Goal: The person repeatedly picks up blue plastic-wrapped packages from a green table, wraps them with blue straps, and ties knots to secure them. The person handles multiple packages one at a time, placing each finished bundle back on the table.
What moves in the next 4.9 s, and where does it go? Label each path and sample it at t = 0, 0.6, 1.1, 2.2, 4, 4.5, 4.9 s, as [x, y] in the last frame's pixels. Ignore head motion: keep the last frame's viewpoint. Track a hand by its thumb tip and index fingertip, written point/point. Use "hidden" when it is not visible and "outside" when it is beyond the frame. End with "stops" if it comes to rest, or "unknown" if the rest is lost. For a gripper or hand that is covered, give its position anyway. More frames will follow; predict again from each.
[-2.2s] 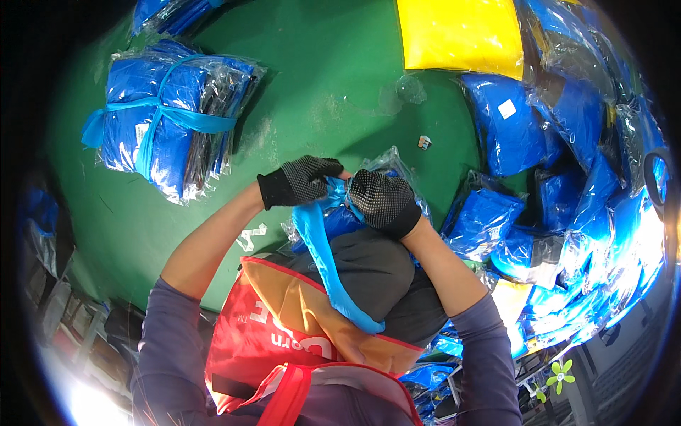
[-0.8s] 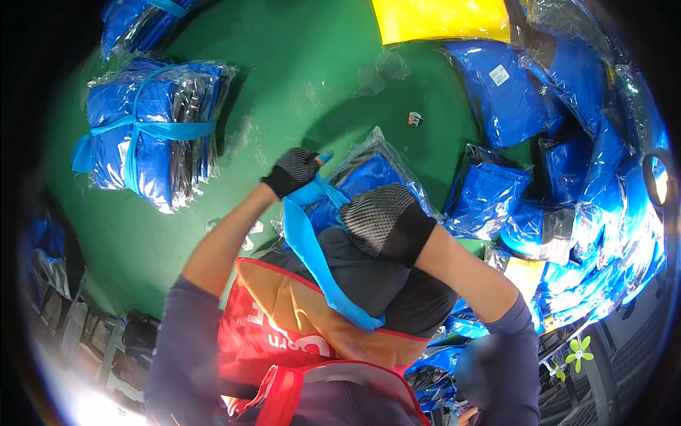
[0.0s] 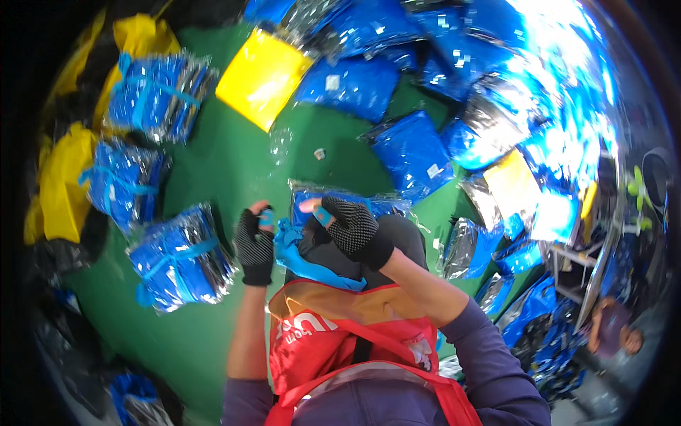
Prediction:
strapped bundle of blue packages: [346, 208] [346, 208] [346, 208] [346, 208] [240, 330] hidden hidden
light blue strap: [298, 261] [298, 261] [281, 304] [265, 337] hidden [456, 367] [435, 346]
roll of light blue strap: hidden hidden hidden hidden [430, 341] [430, 341] [408, 370]
small thread snips: hidden hidden hidden [282, 274] [261, 274] hidden hidden
left hand: [269, 225]/[266, 212] [262, 294]/[263, 285] [273, 272]/[268, 245] [269, 280]/[274, 276] [208, 345]/[200, 335] [322, 331]/[327, 315] [369, 289]/[366, 286]
right hand: [319, 213]/[311, 208] [431, 229]/[431, 224] [455, 219]/[459, 217] [290, 274]/[290, 285] [264, 285]/[265, 286] [435, 350]/[433, 351] [396, 371]/[395, 382]

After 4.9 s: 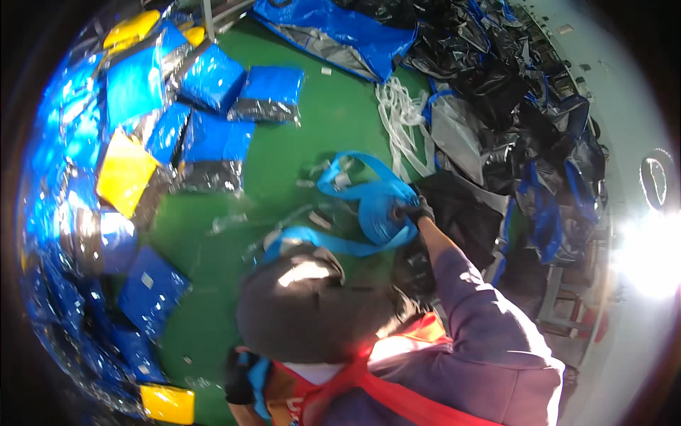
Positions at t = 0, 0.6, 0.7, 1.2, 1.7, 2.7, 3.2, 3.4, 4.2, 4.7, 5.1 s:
light blue strap: [309, 236] [237, 249] [210, 177] [233, 44] [109, 27] [221, 247] [276, 243] [292, 224] [255, 307] [232, 294] [231, 300]
roll of light blue strap: [387, 211] [368, 157] [352, 128] [349, 115] stops
small thread snips: hidden hidden hidden outside hidden hidden hidden hidden hidden hidden [204, 214]
left hand: [242, 359]/[247, 351] [138, 275]/[134, 266] [88, 238]/[78, 226] [57, 243]/[64, 198] [121, 412]/[89, 387] [76, 343]/[70, 342] [98, 324]/[97, 323] [108, 307]/[107, 304] [171, 418]/[165, 417] [184, 364]/[171, 357] [174, 369]/[167, 370]
right hand: [401, 209]/[421, 199] [372, 170]/[387, 162] [359, 138]/[372, 129] outside unknown

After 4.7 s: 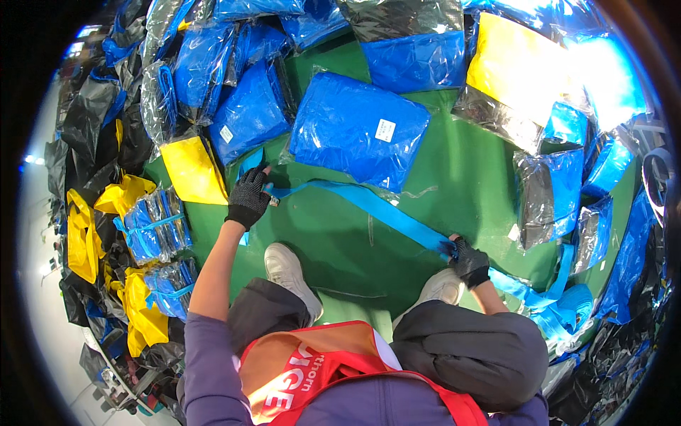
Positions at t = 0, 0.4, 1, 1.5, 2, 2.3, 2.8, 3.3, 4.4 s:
light blue strap: [367, 202] [367, 213] [464, 249] stops
small thread snips: hidden [486, 192] [499, 177] stops
blue and black wrapped package: [356, 130] [356, 130] [406, 128] [379, 220] [379, 223] hidden hidden hidden hidden
blue and black wrapped package: [548, 195] [548, 195] [548, 195] [548, 195] [520, 216] [384, 214] [372, 213] [380, 195] [455, 207]
blue and black wrapped package: [592, 234] [592, 234] [592, 234] [592, 234] [592, 234] [592, 234] [592, 234] [592, 234] [611, 243]
blue and black wrapped package: [609, 80] [609, 80] [609, 80] [609, 80] [609, 80] [609, 80] [609, 80] [609, 80] [590, 105]
left hand: [267, 191]/[269, 170] [251, 174]/[243, 162] [364, 206]/[326, 161] [411, 234]/[409, 199] [400, 218]/[396, 184] [324, 189]/[327, 181] [327, 221]/[317, 214] [327, 227]/[328, 213] [537, 57]/[532, 55]
right hand: [456, 256]/[458, 242] [491, 210]/[493, 180] [449, 200]/[464, 184] [502, 253]/[517, 245] [501, 262]/[505, 252] [413, 252]/[434, 221] [399, 252]/[429, 224] [409, 251]/[423, 225] [603, 266]/[606, 271]

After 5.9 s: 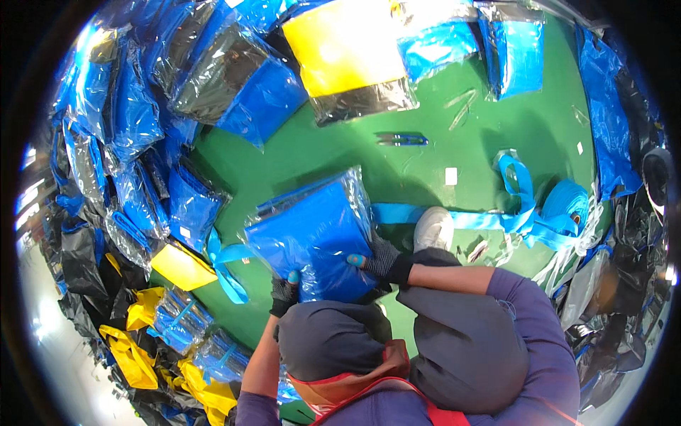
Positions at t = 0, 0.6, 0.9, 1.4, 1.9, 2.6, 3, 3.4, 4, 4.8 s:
blue and black wrapped package: [314, 240] [317, 214] [326, 214] [325, 220] [325, 220] [325, 220] hidden hidden hidden hidden
blue and black wrapped package: [239, 85] [239, 85] [239, 85] [240, 91] [310, 82] [314, 148] hidden hidden hidden hidden
blue and black wrapped package: hidden outside outside outside outside [278, 75] [267, 185] [314, 251] [323, 240] [365, 205]
blue and black wrapped package: [513, 53] [513, 53] [513, 53] [513, 53] [513, 53] [513, 53] [513, 53] [513, 53] [513, 53] [504, 68]
blue and black wrapped package: [436, 48] [436, 48] [436, 48] [436, 48] [436, 48] [436, 48] [436, 48] [436, 48] [436, 48] [417, 97]
left hand: [299, 276]/[290, 271] [284, 215]/[278, 203] [288, 202]/[286, 200] [230, 118]/[219, 110] [272, 86]/[266, 79] [238, 113]/[260, 103] [216, 250]/[230, 235] [297, 292]/[290, 283] [257, 287]/[261, 283] [401, 80]/[396, 62]
right hand: [349, 258]/[354, 231] [329, 205]/[328, 166] [342, 192]/[334, 175] outside outside [310, 62]/[325, 49] [303, 197]/[321, 138] [354, 271]/[369, 224] [391, 204]/[391, 178] [546, 127]/[552, 112]

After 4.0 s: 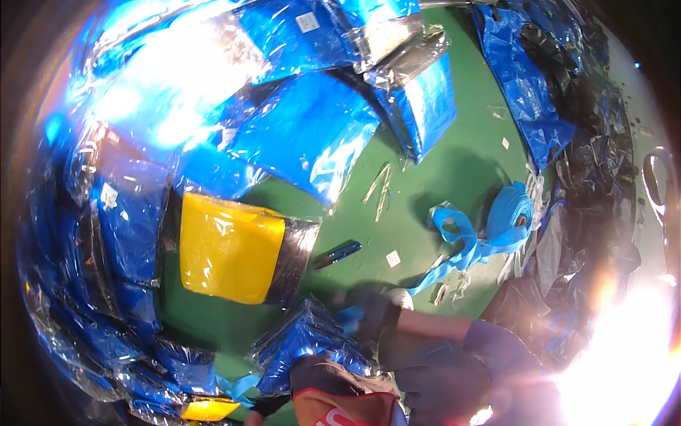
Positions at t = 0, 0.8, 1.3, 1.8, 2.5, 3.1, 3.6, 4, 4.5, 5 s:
blue and black wrapped package: [309, 346] [335, 339] [335, 339] hidden hidden hidden hidden hidden hidden hidden
blue and black wrapped package: [415, 96] [419, 172] [337, 191] [255, 311] [314, 383] [303, 346] [287, 344] [281, 352] [266, 382] [266, 382]
blue and black wrapped package: [309, 133] [318, 247] hidden hidden hidden hidden hidden hidden hidden hidden
blue and black wrapped package: hidden hidden hidden hidden hidden hidden [48, 318] [48, 318] [53, 324] [104, 316]
blue and black wrapped package: hidden hidden hidden hidden hidden hidden [111, 345] [111, 345] [135, 344] [160, 342]
left hand: [279, 402]/[279, 397] [312, 198]/[299, 174] [289, 180]/[289, 177] [182, 369]/[198, 334] [304, 421]/[274, 414] [312, 362]/[278, 339] [285, 355]/[268, 341] [261, 348]/[252, 340] [89, 363]/[87, 346] [87, 345]/[96, 321]
right hand: [352, 312]/[341, 287] [476, 213]/[481, 199] [374, 202]/[400, 180] [362, 282]/[341, 240] [364, 377]/[350, 346] [333, 368]/[350, 335] [314, 349]/[330, 313] [307, 323]/[312, 294] unknown

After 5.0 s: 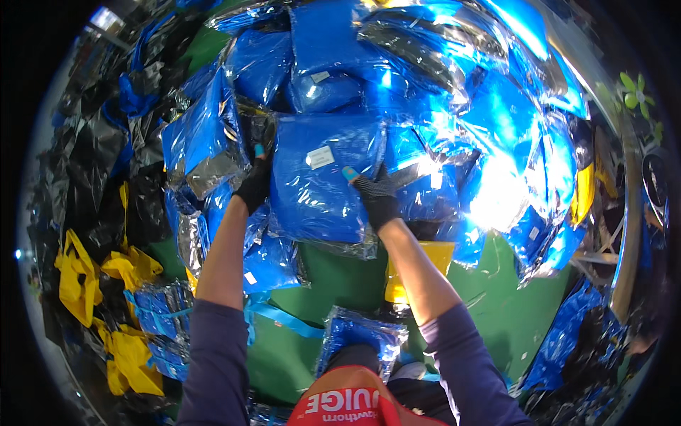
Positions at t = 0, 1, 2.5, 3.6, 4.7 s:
blue and black wrapped package: [325, 181] [311, 215] [356, 378] [389, 341] [370, 337]
blue and black wrapped package: [325, 243] [320, 167] hidden hidden hidden
left hand: [263, 153]/[283, 157] [257, 171]/[271, 172] [312, 363]/[302, 351] [373, 355]/[370, 331] [318, 320]/[310, 314]
right hand: [350, 167]/[365, 158] [331, 236]/[362, 216] [374, 385]/[386, 372] [375, 365]/[393, 358] [417, 340]/[416, 336]

